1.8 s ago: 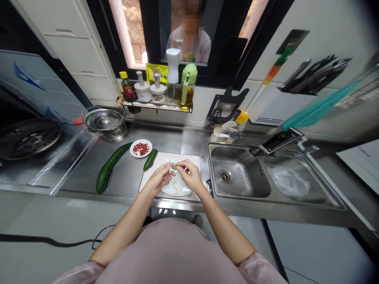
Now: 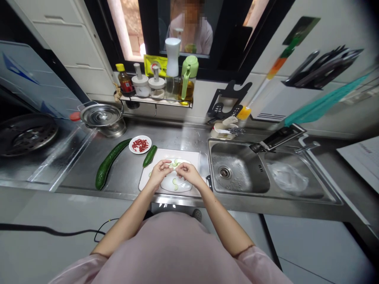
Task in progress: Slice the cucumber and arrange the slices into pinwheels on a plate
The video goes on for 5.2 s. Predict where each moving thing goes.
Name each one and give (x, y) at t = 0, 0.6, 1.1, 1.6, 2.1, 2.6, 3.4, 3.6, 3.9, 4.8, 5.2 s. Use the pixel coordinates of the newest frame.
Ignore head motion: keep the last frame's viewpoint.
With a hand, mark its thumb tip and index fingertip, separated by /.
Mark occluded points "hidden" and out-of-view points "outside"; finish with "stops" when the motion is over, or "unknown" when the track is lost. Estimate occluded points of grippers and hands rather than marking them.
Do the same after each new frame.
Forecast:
thin cucumber slice: (174, 168) (174, 182) stops
left hand: (173, 169)/(171, 163) (171, 182)/(172, 181) (171, 184)/(173, 184) (172, 183)/(173, 184) (173, 182)/(172, 182) (174, 182)/(173, 183) (161, 170)/(160, 172) (153, 170)/(152, 170) (147, 172)/(147, 171) (151, 175)/(150, 175) (151, 175)/(151, 175)
right hand: (175, 169)/(178, 171) (176, 182)/(178, 181) (177, 182)/(178, 182) (178, 180)/(178, 181) (180, 180)/(181, 181) (181, 181)/(182, 182) (205, 166)/(204, 168) (209, 167)/(208, 169) (207, 169)/(207, 170) (205, 170)/(204, 172) (202, 171)/(201, 172)

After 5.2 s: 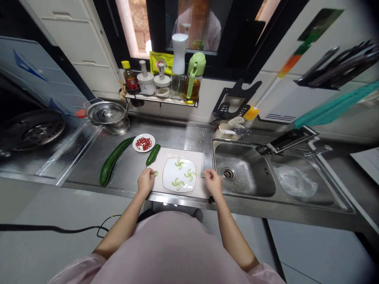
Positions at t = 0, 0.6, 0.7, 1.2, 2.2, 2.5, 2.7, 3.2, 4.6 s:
thin cucumber slice: (156, 173) (165, 169) (168, 169) (172, 166) (170, 166) (169, 170) stops
left hand: (154, 174)/(154, 174) (163, 166)/(162, 163) (167, 166)/(165, 161) (170, 162)/(170, 162) (172, 165)/(170, 158) (169, 168)/(168, 162) (168, 170)/(167, 165) stops
right hand: (205, 172)/(204, 173) (185, 169)/(184, 168) (179, 169)/(178, 166) (175, 166)/(174, 167) (173, 167)/(172, 168) (171, 170)/(170, 171) (170, 172)/(168, 173) (169, 170)/(169, 172) (170, 174)/(169, 172)

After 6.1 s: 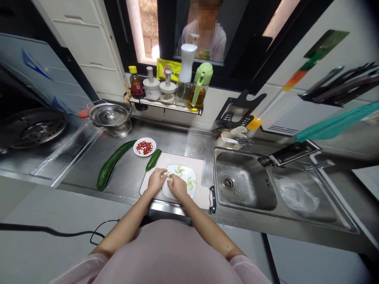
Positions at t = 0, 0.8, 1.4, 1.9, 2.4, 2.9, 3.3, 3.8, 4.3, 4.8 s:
thin cucumber slice: hidden (154, 179) (155, 180) (159, 175) (174, 173) (174, 174) (174, 175) (172, 174) (168, 175) (168, 176)
left hand: (165, 174)/(166, 171) (151, 179)/(148, 176) (152, 181)/(152, 178) (160, 175)/(158, 175) (176, 174)/(172, 171) (172, 168)/(174, 171) (173, 173)/(171, 167) (170, 172)/(168, 168) (166, 176)/(164, 174) (165, 178)/(165, 175)
right hand: (170, 180)/(170, 176) (206, 175)/(205, 173) (204, 178)/(202, 178) (199, 177)/(197, 176) (176, 173)/(175, 172) (177, 173)/(175, 174) (176, 175)/(176, 177) (173, 172)/(175, 175) (170, 174)/(171, 175) (169, 176)/(170, 175)

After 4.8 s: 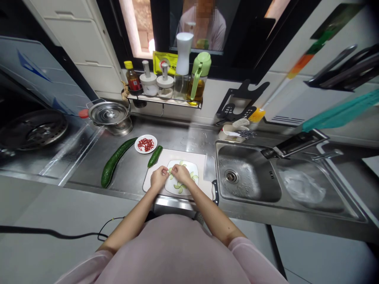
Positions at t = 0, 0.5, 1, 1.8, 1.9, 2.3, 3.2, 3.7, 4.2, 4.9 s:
left hand: (167, 173)/(168, 171) (167, 173)/(168, 171) (168, 173)/(168, 172) (171, 171)/(168, 170) (171, 171)/(168, 171) (171, 171)/(168, 170) (171, 171)/(168, 171) (171, 171)/(168, 171) (171, 171)/(169, 171) (147, 158)/(145, 161)
right hand: (172, 171)/(173, 171) (172, 171)/(173, 171) (172, 171)/(173, 170) (194, 167)/(192, 169) (194, 168)/(192, 170) (179, 176)/(175, 171) (179, 175)/(178, 170) (210, 170)/(208, 168) (208, 175)/(206, 173) (225, 174)/(224, 173)

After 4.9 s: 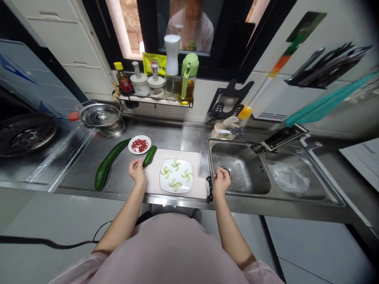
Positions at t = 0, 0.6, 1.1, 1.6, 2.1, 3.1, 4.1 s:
small red chili piece: hidden hidden hidden (136, 144) (138, 143) (177, 158) (176, 163)
left hand: (141, 158)/(140, 161) (128, 152)/(127, 154) (134, 145)/(135, 143) (137, 145)/(138, 145) (139, 144)/(139, 144) (176, 159)/(177, 158) (175, 162)/(175, 162)
right hand: (218, 169)/(216, 168) (219, 167)/(220, 167) (215, 163)/(216, 164) (214, 163)/(216, 163) (211, 162)/(211, 162) (180, 158)/(179, 159) (179, 163)/(178, 165)

